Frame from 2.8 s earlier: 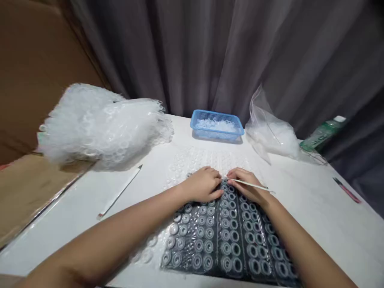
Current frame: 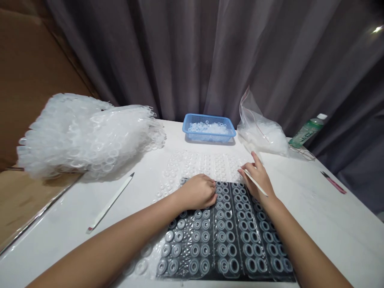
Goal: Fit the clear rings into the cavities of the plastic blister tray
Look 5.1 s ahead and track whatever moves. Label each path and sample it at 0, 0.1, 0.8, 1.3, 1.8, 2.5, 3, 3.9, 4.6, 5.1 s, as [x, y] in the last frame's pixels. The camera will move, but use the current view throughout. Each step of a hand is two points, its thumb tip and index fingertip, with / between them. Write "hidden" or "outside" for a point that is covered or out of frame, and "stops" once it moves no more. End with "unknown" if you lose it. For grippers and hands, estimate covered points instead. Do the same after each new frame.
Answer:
white flat craft knife: [256, 183] [256, 185] [249, 193] [260, 192] [253, 196] [252, 204] [254, 200] [258, 200] [256, 208] [265, 216]
left hand: [219, 195]/[214, 196] [218, 195]/[215, 196] [219, 199]/[213, 201] [220, 199]/[211, 202] [218, 202]/[216, 199] [218, 201]/[215, 200] [219, 201]/[215, 200] [218, 207]/[218, 195] [219, 210]/[217, 197] [219, 212]/[218, 197]
right hand: [240, 171]/[240, 173] [234, 180]/[235, 182] [226, 193]/[225, 195] [240, 174]/[238, 176] [227, 199]/[227, 199] [225, 201]/[226, 206] [227, 200]/[228, 203] [231, 204]/[231, 206] [228, 209]/[228, 213] [239, 193]/[234, 193]

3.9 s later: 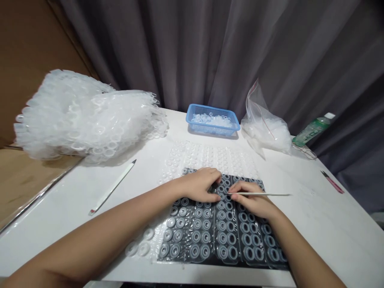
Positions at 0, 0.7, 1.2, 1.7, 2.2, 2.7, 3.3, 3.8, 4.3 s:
white flat craft knife: [259, 194] [257, 201] [266, 208] [256, 208] [257, 205] [254, 220] [260, 208] [256, 213] [276, 205]
left hand: [218, 198]/[219, 186] [219, 201]/[218, 188] [219, 202]/[219, 189] [221, 241]/[213, 225] [229, 260]/[222, 217] [227, 255]/[223, 215] [226, 256]/[223, 218] [227, 257]/[223, 218] [226, 254]/[223, 219]
right hand: [231, 195]/[231, 197] [229, 201]/[228, 204] [240, 186]/[235, 186] [229, 209]/[228, 210] [229, 207]/[228, 207] [227, 213]/[225, 214] [231, 207]/[230, 207] [229, 211]/[228, 210] [256, 185]/[249, 180]

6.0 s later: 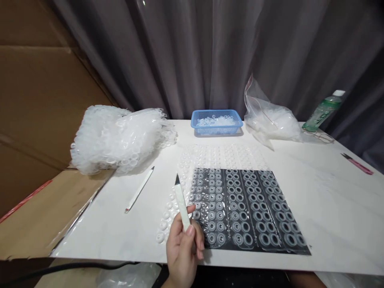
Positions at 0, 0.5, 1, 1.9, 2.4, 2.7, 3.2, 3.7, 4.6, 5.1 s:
white flat craft knife: [182, 206] [188, 212] [245, 234] [273, 203] [272, 204] [273, 221] [282, 226] [277, 222] [290, 225] [281, 226]
left hand: [189, 224]/[190, 208] [196, 229]/[198, 208] [254, 263]/[254, 225] [238, 236]/[236, 215] [239, 235]/[237, 216] [240, 235]/[236, 216] [241, 235]/[235, 219] [241, 235]/[235, 218] [244, 243]/[235, 217] [242, 240]/[236, 217]

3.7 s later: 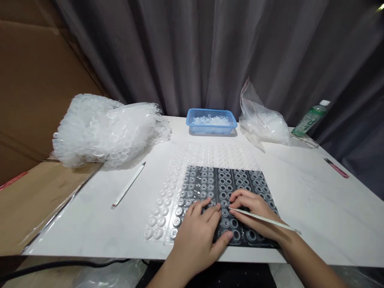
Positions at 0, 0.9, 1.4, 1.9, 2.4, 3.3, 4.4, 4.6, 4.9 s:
white flat craft knife: [264, 219] [275, 222] [267, 223] [266, 249] [276, 239] [265, 268] [280, 254] [279, 257] [274, 271]
left hand: [230, 232]/[225, 216] [232, 240]/[225, 214] [230, 237]/[225, 215] [230, 236]/[226, 216] [230, 242]/[227, 225] [229, 239]/[226, 234] [228, 239]/[226, 233] [227, 239]/[226, 233] [227, 237]/[225, 237]
right hand: [234, 211]/[232, 213] [239, 204]/[239, 206] [235, 218]/[233, 222] [233, 223]/[229, 228] [239, 222]/[238, 224] [240, 232]/[233, 233] [238, 245]/[236, 248] [238, 246]/[235, 249] [240, 240]/[235, 244]

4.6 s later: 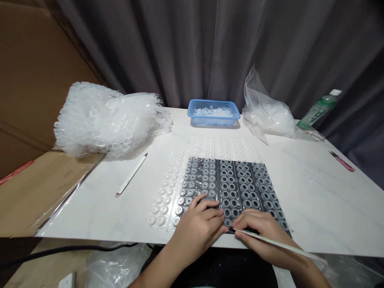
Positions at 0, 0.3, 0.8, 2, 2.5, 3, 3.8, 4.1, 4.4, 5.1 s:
white flat craft knife: [278, 244] [272, 257] [288, 250] [281, 255] [257, 244] [255, 245] [254, 235] [254, 233] [251, 237] [259, 222]
left hand: [227, 227]/[226, 222] [227, 225]/[225, 225] [232, 255]/[230, 238] [225, 266]/[227, 241] [215, 252]/[213, 233] [213, 249]/[212, 233] [210, 247]/[212, 234] stops
right hand: [237, 233]/[235, 236] [240, 228]/[235, 232] [241, 235]/[239, 238] [243, 215]/[240, 214] [221, 236]/[219, 239] [220, 235]/[217, 238] [220, 222]/[218, 224] [219, 222]/[217, 224] [218, 222]/[215, 225] [226, 202]/[225, 204]

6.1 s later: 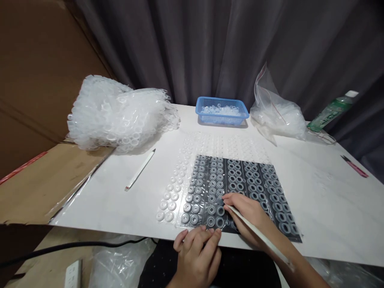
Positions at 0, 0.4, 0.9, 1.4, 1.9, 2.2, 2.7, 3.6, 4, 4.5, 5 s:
white flat craft knife: [259, 234] [262, 208] [257, 205] [255, 209] [253, 205] [250, 221] [255, 189] [251, 203] [254, 181] [251, 178] [249, 186]
left hand: [217, 242]/[220, 232] [217, 242]/[220, 232] [216, 242]/[220, 233] [217, 242]/[220, 234] [231, 237]/[226, 214] [227, 222]/[222, 201] [224, 221]/[223, 201] stops
right hand: [229, 204]/[224, 208] [233, 191]/[232, 194] [226, 198]/[224, 199] [225, 199]/[224, 203] [225, 197]/[224, 202] [229, 193]/[224, 198] [226, 188]/[224, 189] [228, 180]/[223, 181] [228, 179]/[228, 182] [225, 181]/[225, 183] [223, 181]/[224, 185]

